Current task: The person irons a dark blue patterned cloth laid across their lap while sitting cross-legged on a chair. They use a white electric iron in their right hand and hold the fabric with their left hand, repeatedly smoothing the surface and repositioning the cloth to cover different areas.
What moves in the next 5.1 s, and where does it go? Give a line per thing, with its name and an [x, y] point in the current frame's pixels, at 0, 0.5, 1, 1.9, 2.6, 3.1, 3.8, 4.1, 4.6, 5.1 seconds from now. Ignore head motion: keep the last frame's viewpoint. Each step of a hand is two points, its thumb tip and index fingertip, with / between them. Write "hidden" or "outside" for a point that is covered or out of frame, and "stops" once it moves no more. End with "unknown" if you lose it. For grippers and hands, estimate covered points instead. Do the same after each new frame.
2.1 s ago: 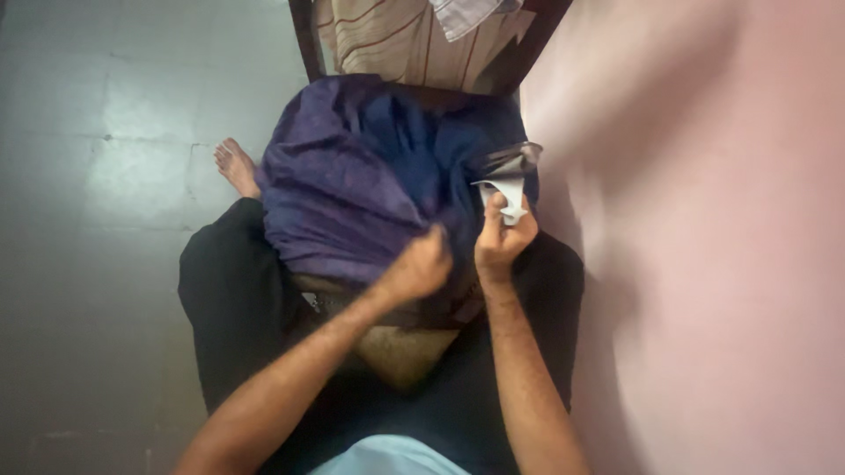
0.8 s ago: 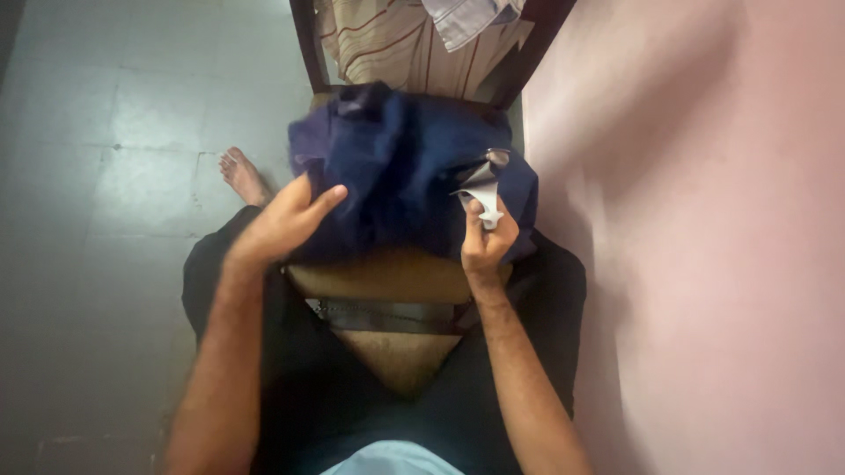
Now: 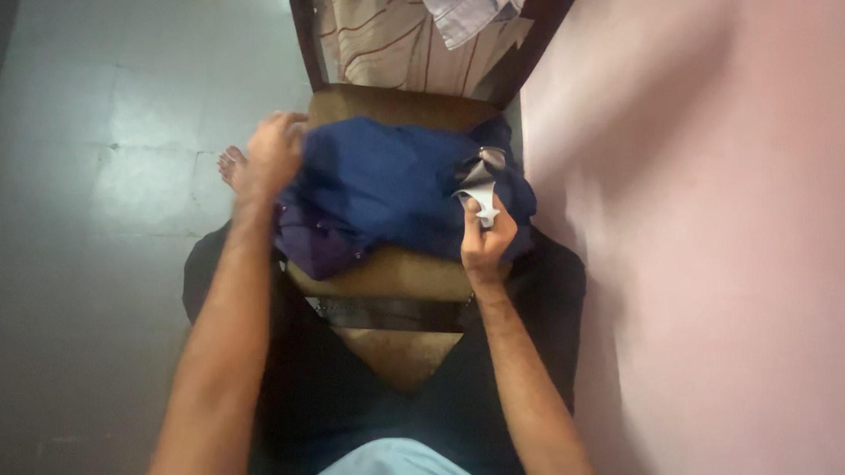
white electric iron: [481, 187] [481, 182] [467, 191] [470, 226] [539, 213] [502, 187] [425, 162] [428, 174] stops
dark blue and purple shirt: [393, 191] [383, 209] [388, 212] hidden [406, 260] [403, 187] [388, 168] stops
left hand: [301, 131]/[298, 119] [375, 247]/[371, 252] [371, 186]/[368, 175] unknown
right hand: [471, 199]/[465, 201] [474, 197]/[470, 196] [459, 208]/[457, 205] [464, 238]/[466, 235] [538, 234]/[531, 235] [499, 206]/[490, 208] [428, 160]/[440, 158] [420, 164]/[430, 162] [422, 163]/[432, 159] [429, 162]/[439, 154]

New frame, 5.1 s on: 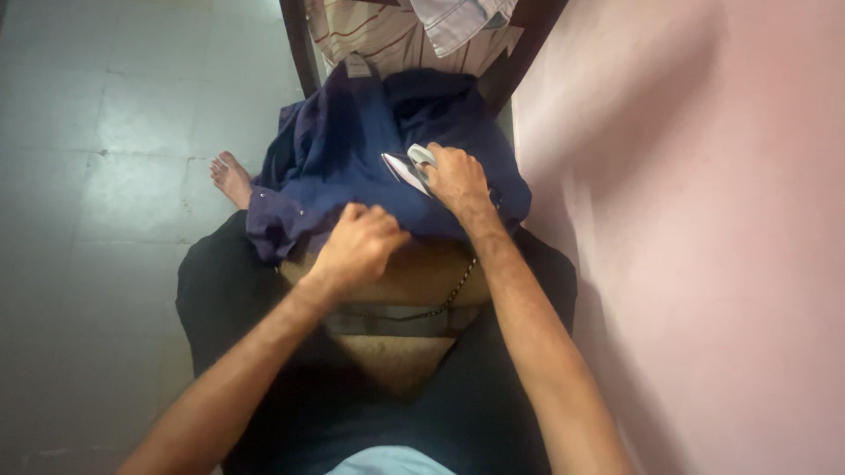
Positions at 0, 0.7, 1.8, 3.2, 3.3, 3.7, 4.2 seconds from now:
white electric iron: [417, 173] [428, 193] [410, 205] [419, 212] [418, 213] [421, 208] [433, 193]
dark blue and purple shirt: [383, 165] [386, 198] [374, 208] [377, 209] [379, 208] stops
left hand: [385, 246]/[402, 239] [344, 172]/[316, 139] [390, 168]/[371, 147] [410, 174]/[400, 161] [409, 175]/[399, 162] [415, 170]/[401, 150] [387, 143]/[386, 115]
right hand: [420, 163]/[430, 155] [427, 179]/[436, 173] [413, 160]/[417, 157] [482, 174]/[478, 162] [530, 140]/[527, 127] [545, 118]/[545, 113] [448, 139]/[453, 154]

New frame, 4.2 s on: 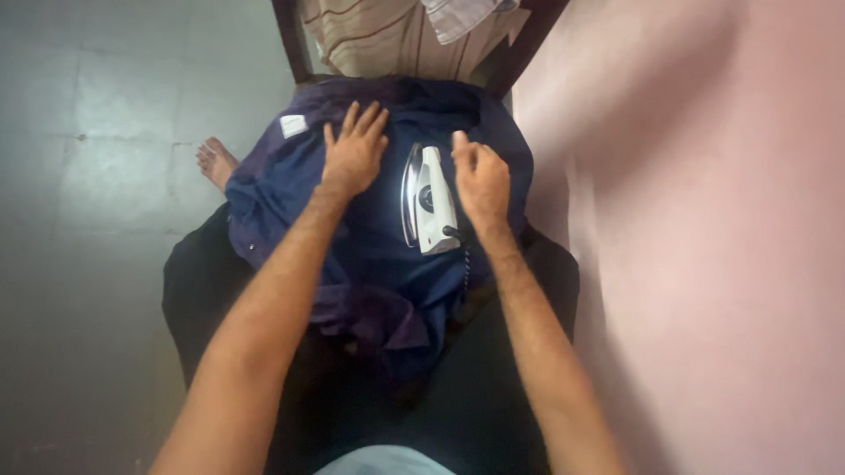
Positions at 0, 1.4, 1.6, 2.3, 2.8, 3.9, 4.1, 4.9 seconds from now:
white electric iron: [430, 199] [454, 170] [422, 209] [422, 187] [478, 190] [426, 208] [445, 191] [412, 243]
left hand: [382, 143]/[382, 113] [340, 171]/[319, 142] [340, 175]/[316, 146] [392, 196]/[385, 166] [377, 196]/[359, 167] [317, 169]/[314, 166] [304, 173]/[298, 157] [378, 148]/[375, 116]
right hand: [449, 145]/[452, 160] [466, 165]/[473, 139] [435, 211]/[439, 187] [431, 176]/[440, 170] [486, 172]/[496, 163] [430, 192]/[438, 178] [452, 175]/[461, 160] [420, 241]/[423, 224]

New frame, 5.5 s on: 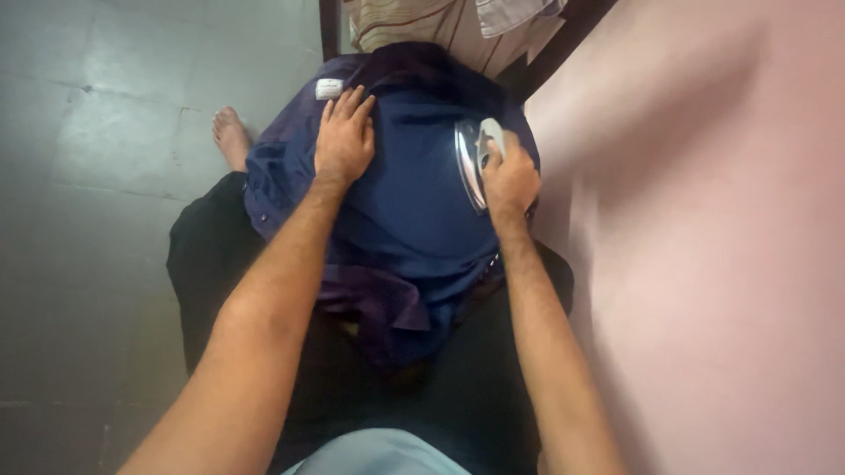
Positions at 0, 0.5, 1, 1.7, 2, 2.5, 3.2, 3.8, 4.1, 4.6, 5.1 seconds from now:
white electric iron: [481, 162] [454, 194] [412, 223] [455, 169] [426, 204] [407, 218] [475, 178] [446, 197] [443, 170] [469, 137] [484, 148]
left hand: [368, 122]/[370, 95] [368, 120]/[369, 96] [365, 120]/[366, 95] [365, 120]/[367, 95] [365, 119]/[368, 95] [365, 121]/[367, 96] [366, 120]/[368, 96] [395, 147]/[415, 128] [399, 123]/[412, 98] [396, 115]/[397, 91] [395, 109]/[396, 94]
right hand: [490, 145]/[503, 136] [465, 190]/[478, 182] [414, 223]/[435, 218] [458, 153]/[481, 156] [437, 205]/[456, 201] [421, 218]/[435, 211] [484, 159]/[503, 164] [453, 170]/[467, 179] [447, 137]/[460, 148] [479, 98]/[486, 113] [497, 111]/[504, 126]

